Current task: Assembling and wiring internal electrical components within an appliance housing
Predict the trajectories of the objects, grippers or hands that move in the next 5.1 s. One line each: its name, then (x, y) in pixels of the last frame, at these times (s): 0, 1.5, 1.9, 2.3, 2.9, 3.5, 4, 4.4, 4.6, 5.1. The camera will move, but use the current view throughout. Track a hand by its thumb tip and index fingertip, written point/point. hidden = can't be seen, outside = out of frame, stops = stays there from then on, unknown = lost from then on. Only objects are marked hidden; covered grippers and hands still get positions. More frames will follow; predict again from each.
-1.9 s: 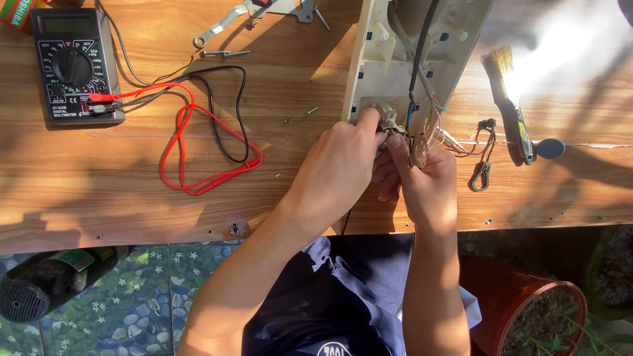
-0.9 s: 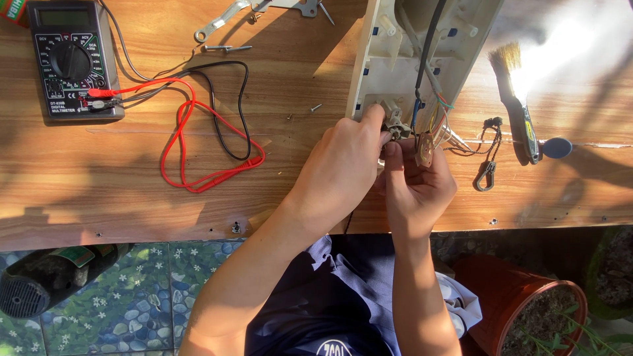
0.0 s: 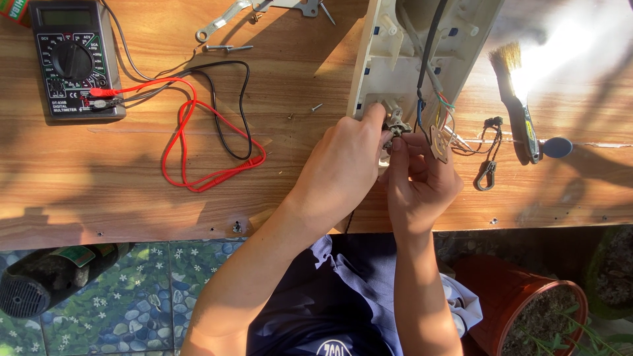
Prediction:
black pull cord: (349, 222) (349, 222) (349, 222) (349, 222) (363, 213) (372, 199) (375, 147) (360, 233) (358, 237) (353, 240)
left hand: (385, 133)/(378, 129) (377, 135)/(376, 131) (380, 132)/(378, 127) (381, 136)/(380, 128) (369, 144)/(375, 139) (365, 148)/(362, 131) (361, 159)/(353, 164) (368, 154)/(360, 167) (362, 154)/(360, 162) (361, 168)/(369, 168)

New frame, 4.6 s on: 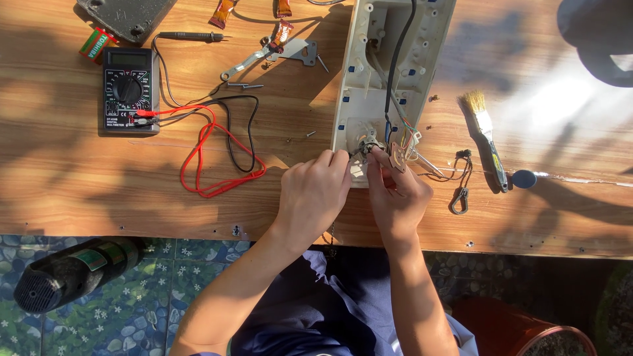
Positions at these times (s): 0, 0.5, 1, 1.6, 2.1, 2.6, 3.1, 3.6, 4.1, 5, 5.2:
brown round switch plate with wires: (398, 156) (398, 155) (398, 157) (397, 156) (396, 156) (395, 159) (391, 160) (391, 159) (375, 155) (369, 151) (369, 150)
black pull cord: (332, 232) (333, 241) (339, 230) (353, 211) (358, 212) (355, 203) stops
left hand: (342, 167)/(340, 173) (344, 183)/(351, 182) (350, 169)/(346, 172) (344, 160)/(345, 171) (361, 149)/(362, 136) (366, 148)/(364, 141) (362, 151)/(362, 144) (359, 150)/(362, 146) (358, 149)/(359, 143) (356, 144)/(356, 148) (355, 142)/(354, 149)
right hand: (374, 160)/(375, 152) (374, 157)/(374, 150) (375, 158)/(375, 151) (374, 158)/(374, 151) (375, 157)/(375, 148) (381, 164)/(377, 149) (391, 186)/(386, 175) (410, 171)/(424, 149) (375, 163)/(384, 146) (378, 155)/(381, 144) (377, 157)/(381, 146)

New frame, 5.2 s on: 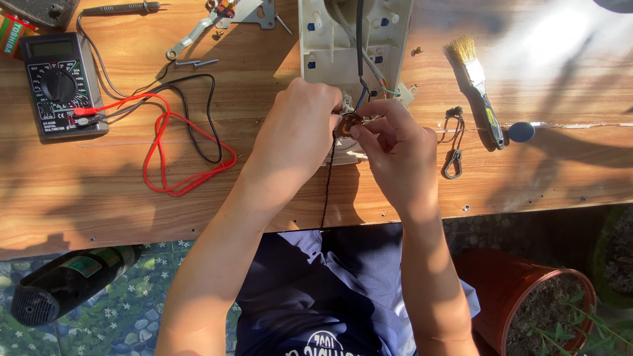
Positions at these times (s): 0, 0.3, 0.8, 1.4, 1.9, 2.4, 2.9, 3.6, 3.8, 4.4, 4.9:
black pull cord: (327, 186) (327, 186) (327, 186) (327, 186) (308, 158) (292, 134) (303, 147) (307, 137) (315, 134) hidden hidden
left hand: (332, 117)/(333, 125) (328, 114)/(333, 122) (334, 122)/(334, 117) (332, 115)/(335, 116) (343, 144)/(330, 101) (319, 175)/(324, 164) (324, 192)/(326, 189) (327, 185)/(330, 182) (333, 181)/(332, 188) (320, 107)/(306, 117) (304, 102)/(304, 124)
right hand: (359, 132)/(361, 119) (356, 131)/(357, 120) (360, 126)/(359, 114) (356, 121)/(359, 114) (355, 120)/(356, 115) (356, 122)/(359, 118) (356, 123)/(362, 122) (359, 122)/(364, 126) (360, 124)/(364, 125) (364, 133)/(371, 131) (365, 130)/(369, 131)

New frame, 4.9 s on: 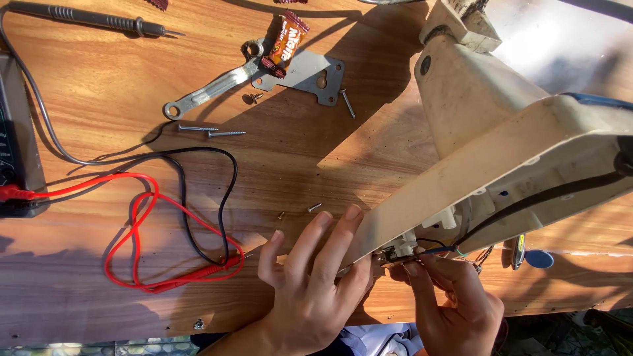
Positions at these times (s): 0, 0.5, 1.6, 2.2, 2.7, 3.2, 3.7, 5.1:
brown round switch plate with wires: (404, 259) (404, 258) (404, 263) (402, 263) (403, 261) (406, 262) (405, 264) (414, 275)
black pull cord: hidden hidden (361, 277) hidden hidden hidden hidden (351, 338)
left hand: (360, 242)/(353, 271) (362, 235)/(368, 248) (344, 318)/(351, 295) (362, 266)/(371, 276) (364, 270)/(367, 286) (377, 247)/(377, 270) (375, 256)/(379, 277) (402, 288)/(407, 255)
right hand: (412, 264)/(417, 266) (412, 263)/(418, 266) (414, 269)/(420, 275) (415, 271)/(421, 274) (415, 268)/(421, 273) (417, 271)/(422, 272) (416, 273)/(422, 275) (421, 280)/(421, 270)

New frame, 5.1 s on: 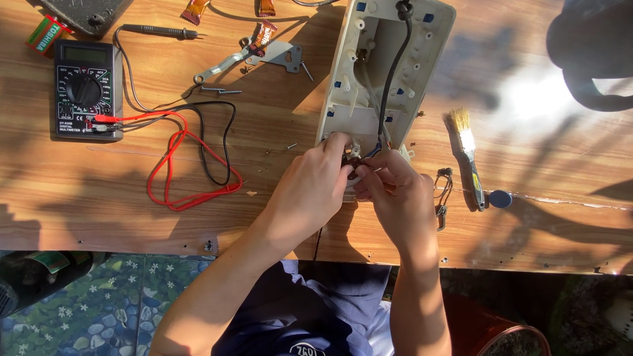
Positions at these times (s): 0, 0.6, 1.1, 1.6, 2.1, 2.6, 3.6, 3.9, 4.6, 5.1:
small screw: hidden hidden (416, 148) (416, 148) (393, 171) (367, 197) (358, 178) (362, 182) hidden hidden
right hand: (361, 170)/(362, 166) (382, 168)/(382, 163) (441, 139)/(437, 127) (424, 141)/(425, 142) (521, 165)/(517, 166) (372, 200)/(372, 198) (364, 181)/(361, 178) (370, 183)/(366, 180) (370, 166)/(365, 164) (365, 160)/(362, 157)

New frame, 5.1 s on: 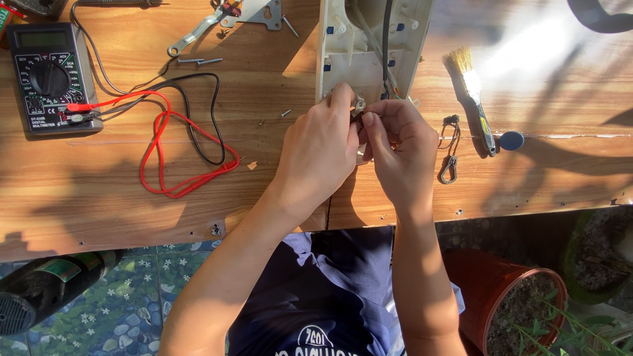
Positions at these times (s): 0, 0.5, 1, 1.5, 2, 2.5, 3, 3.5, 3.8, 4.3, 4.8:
clear-handled tester screwdriver: (418, 135) (418, 135) (418, 135) (418, 135) (418, 135) (418, 135) (416, 143) (586, 155) (509, 121) (440, 138) (426, 147)
right hand: (369, 114)/(365, 112) (367, 113)/(365, 116) (400, 118)/(400, 115) (468, 175)/(477, 172) (544, 152)/(552, 140) (419, 138)/(428, 127) (433, 156)/(441, 152) (549, 165)/(617, 132) (505, 124)/(523, 95) (447, 139)/(463, 132) (429, 149)/(445, 142)

